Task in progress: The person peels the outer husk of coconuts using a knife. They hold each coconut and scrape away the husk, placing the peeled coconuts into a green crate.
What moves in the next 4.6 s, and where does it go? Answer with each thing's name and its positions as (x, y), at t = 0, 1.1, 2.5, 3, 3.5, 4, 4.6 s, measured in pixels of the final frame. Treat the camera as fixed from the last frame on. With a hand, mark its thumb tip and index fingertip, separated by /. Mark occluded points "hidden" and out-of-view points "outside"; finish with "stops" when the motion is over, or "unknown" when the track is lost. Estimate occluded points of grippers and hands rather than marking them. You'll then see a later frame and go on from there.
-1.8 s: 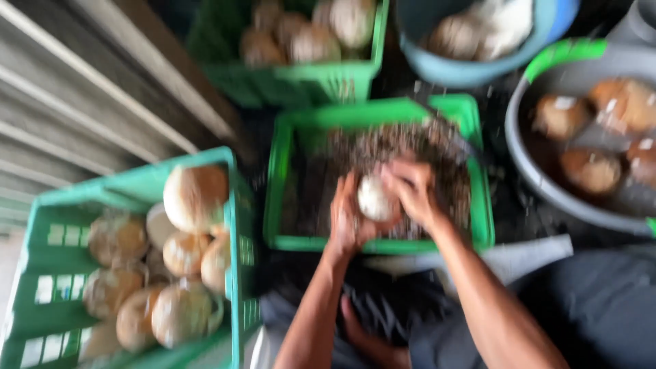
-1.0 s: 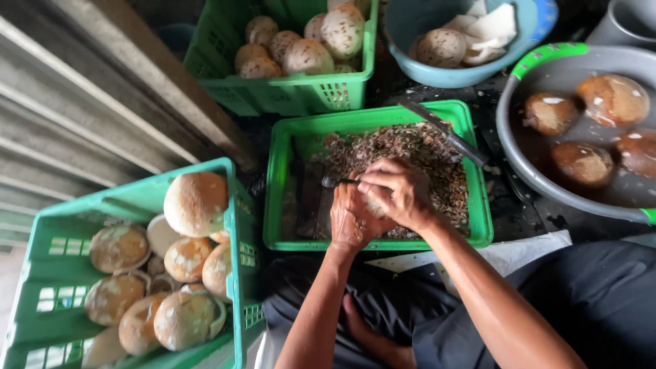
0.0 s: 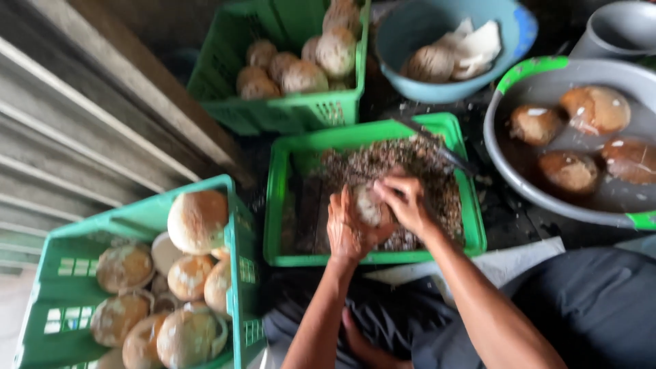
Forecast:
partly peeled coconut: (371, 204) (368, 206) (371, 206) (367, 206) (341, 217) stops
dark metal peeler: (377, 180) hidden (375, 183) (375, 185) (424, 181) (404, 188) (406, 190)
left hand: (394, 231)/(349, 184) (384, 229)/(353, 186) (393, 235)/(352, 184) (384, 234)/(350, 185) (355, 247)/(327, 185) (360, 239)/(328, 190) (359, 237)/(329, 189)
right hand: (368, 186)/(374, 182) (370, 201)/(374, 197) (378, 191)/(378, 189) (383, 191)/(381, 189) (424, 180)/(422, 181) (407, 191)/(405, 189) (410, 192)/(409, 192)

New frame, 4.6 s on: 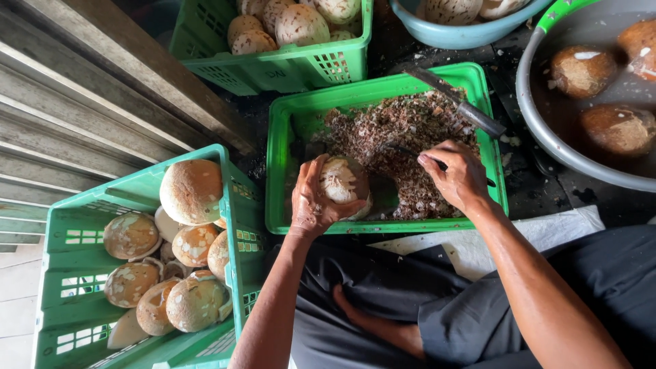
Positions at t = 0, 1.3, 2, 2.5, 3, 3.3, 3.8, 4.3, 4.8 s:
dark metal peeler: (418, 155) (435, 142) (433, 142) (445, 128) (464, 115) (511, 97) (544, 87) (535, 87) (315, 179)
left hand: (363, 209)/(330, 156) (365, 208)/(328, 156) (364, 208)/(328, 156) (362, 204)/(323, 156) (358, 203)/(323, 157) (357, 195)/(315, 161) (357, 185)/(308, 165) (358, 184)/(311, 164) (367, 195)/(318, 161)
right hand: (423, 158)/(421, 157) (441, 146)/(441, 143) (441, 145)/(439, 143) (448, 131)/(449, 134) (466, 121)/(463, 118) (516, 94)/(508, 100) (553, 87)/(548, 88) (545, 91)/(537, 96) (328, 181)/(327, 177)

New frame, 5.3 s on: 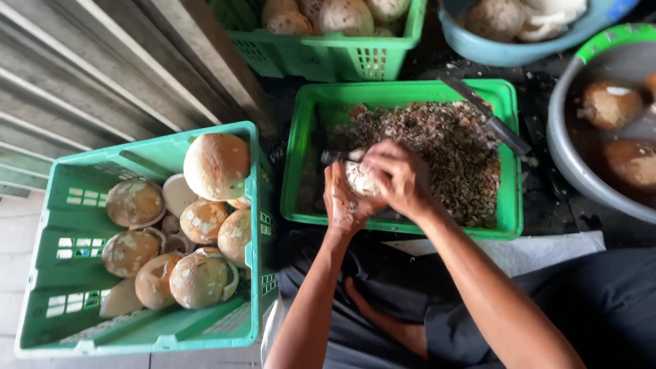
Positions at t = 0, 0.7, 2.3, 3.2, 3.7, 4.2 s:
dark metal peeler: (346, 157) (509, 114) (449, 194) stops
right hand: (365, 169)/(362, 165) (516, 118)/(508, 122) outside outside/(493, 327) unknown

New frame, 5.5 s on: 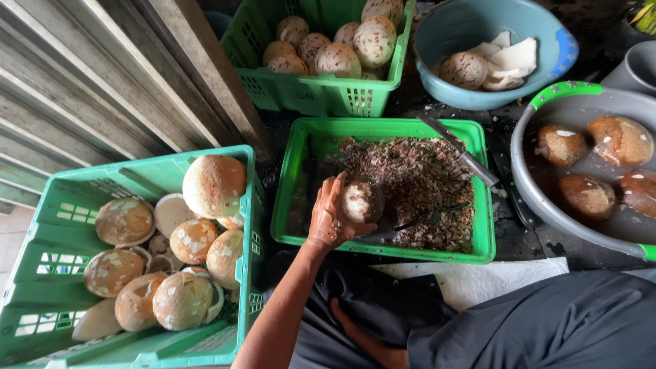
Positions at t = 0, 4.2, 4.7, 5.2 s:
left hand: (373, 227)/(344, 172) (377, 230)/(340, 173) (382, 217)/(342, 173) (384, 218)/(344, 172)
right hand: (342, 326)/(337, 299) outside outside unknown

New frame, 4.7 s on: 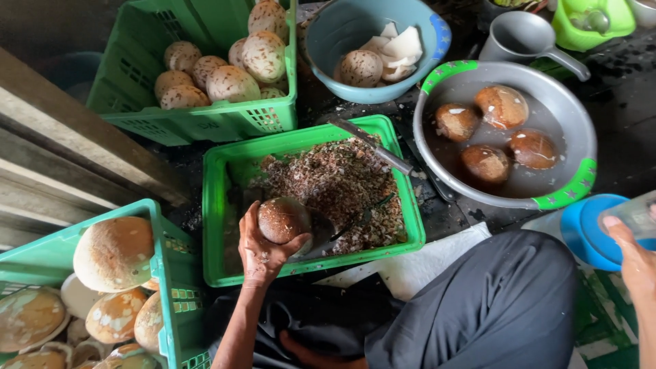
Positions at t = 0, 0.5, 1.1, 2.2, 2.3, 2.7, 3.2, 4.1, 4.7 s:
dark metal peeler: (361, 216) (361, 216) (361, 216) (332, 199) (316, 201) (256, 236) (252, 200) (272, 192) (253, 205)

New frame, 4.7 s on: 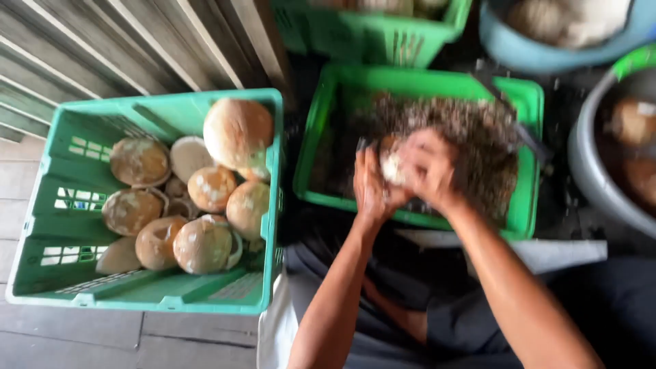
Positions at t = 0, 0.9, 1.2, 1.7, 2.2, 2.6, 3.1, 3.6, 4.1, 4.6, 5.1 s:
partly peeled coconut: (395, 164) (401, 171) (400, 186) (402, 181) (408, 163) (408, 168) (413, 174) (410, 176) (411, 182) (412, 171) (413, 173)
dark metal peeler: (377, 147) hidden hidden (383, 167) (407, 158) (423, 152) hidden hidden hidden (443, 150) (411, 148)
left hand: (416, 199)/(376, 153) (421, 194)/(380, 148) (417, 196)/(381, 150) (423, 199)/(385, 148) (424, 202)/(383, 150) (431, 194)/(383, 147) (431, 195)/(394, 144) (426, 202)/(393, 149) (432, 206)/(394, 148) (434, 201)/(389, 147) (432, 192)/(397, 147)
right hand: (398, 176)/(397, 176) (405, 150)/(404, 147) (407, 152)/(409, 152) (406, 163)/(404, 163) (407, 163)/(404, 161) (416, 158)/(412, 157) (417, 154)/(415, 152) (421, 160)/(423, 156) (415, 154)/(412, 155) (442, 160)/(438, 159) (417, 151)/(417, 149)

